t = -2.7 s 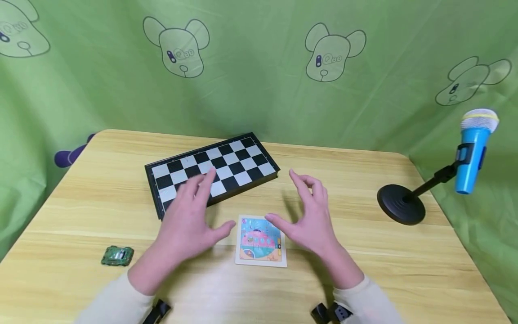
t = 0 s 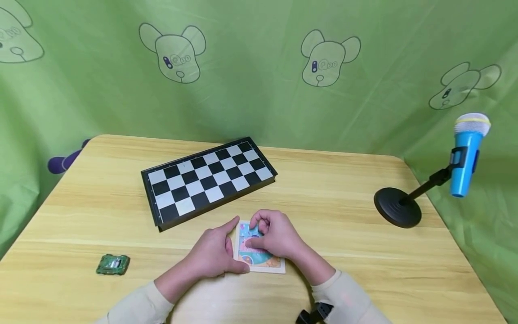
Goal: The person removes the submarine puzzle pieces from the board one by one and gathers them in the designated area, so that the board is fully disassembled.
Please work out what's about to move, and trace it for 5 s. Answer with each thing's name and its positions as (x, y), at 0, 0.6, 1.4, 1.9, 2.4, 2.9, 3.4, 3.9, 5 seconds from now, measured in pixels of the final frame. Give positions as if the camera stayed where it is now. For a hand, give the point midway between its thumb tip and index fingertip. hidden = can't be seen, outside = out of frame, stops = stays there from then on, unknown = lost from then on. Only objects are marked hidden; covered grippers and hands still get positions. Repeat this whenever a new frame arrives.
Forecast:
blue corner puzzle piece with purple mark: (245, 229) (251, 229) (247, 238) (246, 237) (242, 241) (242, 241) (239, 243) (250, 243) (272, 239)
right hand: (261, 233) (259, 234) (258, 240) (258, 241) (257, 242) (258, 241) (257, 241) (260, 244) (288, 240)

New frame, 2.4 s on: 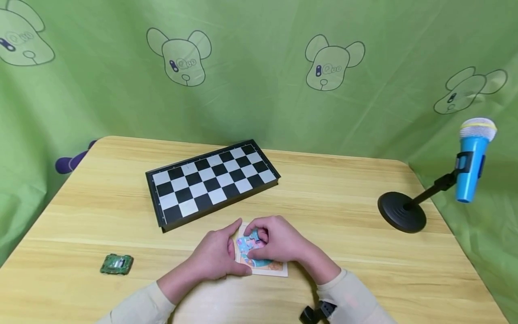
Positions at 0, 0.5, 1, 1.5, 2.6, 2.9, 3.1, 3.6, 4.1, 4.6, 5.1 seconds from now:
blue corner puzzle piece with purple mark: (244, 243) (244, 243) (242, 245) (252, 245) (275, 242) (276, 242) (284, 238) (298, 227) stops
right hand: (259, 245) (260, 244) (259, 244) (263, 246) (291, 243) (294, 244) (302, 239) (314, 228) (309, 225) (275, 236) (283, 237)

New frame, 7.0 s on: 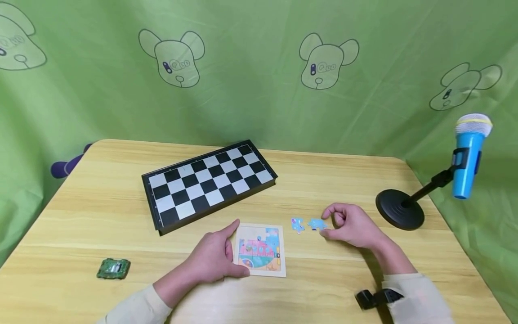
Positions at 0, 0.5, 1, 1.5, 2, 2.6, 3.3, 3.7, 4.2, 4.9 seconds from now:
blue corner puzzle piece with pale pink patch: (273, 234) (273, 234) (273, 234) (273, 234) (273, 234) (273, 233) (271, 236) (271, 238) (272, 240) (288, 235)
right hand: (333, 226) (304, 232) (282, 238) (280, 240) (280, 239) (281, 238) (284, 239) (285, 240) (287, 241) (303, 236)

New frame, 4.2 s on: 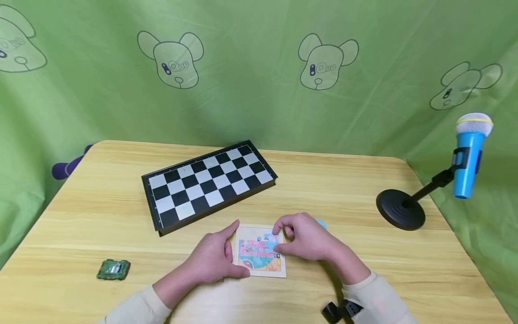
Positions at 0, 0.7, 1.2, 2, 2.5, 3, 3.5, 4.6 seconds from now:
blue corner puzzle piece with pale pink patch: (271, 240) (287, 236) (321, 226) (339, 227) stops
right hand: (286, 241) (303, 236) (337, 226) (352, 227) (342, 227) (303, 233) (271, 242) (261, 246)

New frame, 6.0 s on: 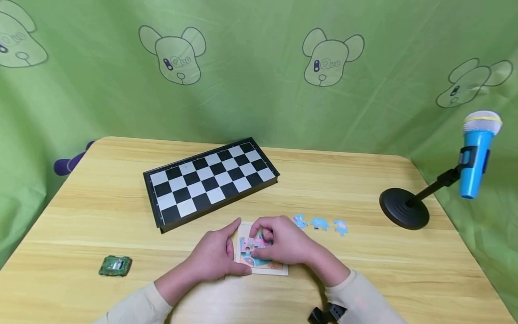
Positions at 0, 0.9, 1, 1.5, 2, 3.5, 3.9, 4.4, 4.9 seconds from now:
pink and blue edge puzzle piece: (249, 245) (295, 239) (297, 239) (304, 242) stops
right hand: (265, 245) (309, 240) (311, 240) (318, 243) (303, 238) (271, 245) (272, 245) (269, 246) (272, 249)

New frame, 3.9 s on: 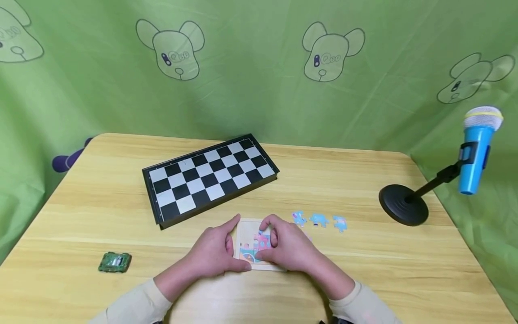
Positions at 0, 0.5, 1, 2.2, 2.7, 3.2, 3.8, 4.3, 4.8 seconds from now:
pink puzzle piece with porthole: (261, 242) (258, 241) (259, 243) (305, 238) (321, 240) (321, 240) hidden hidden (323, 235)
right hand: (271, 242) (269, 242) (271, 246) (318, 242) (332, 244) (332, 243) (301, 243) (283, 241) (281, 246)

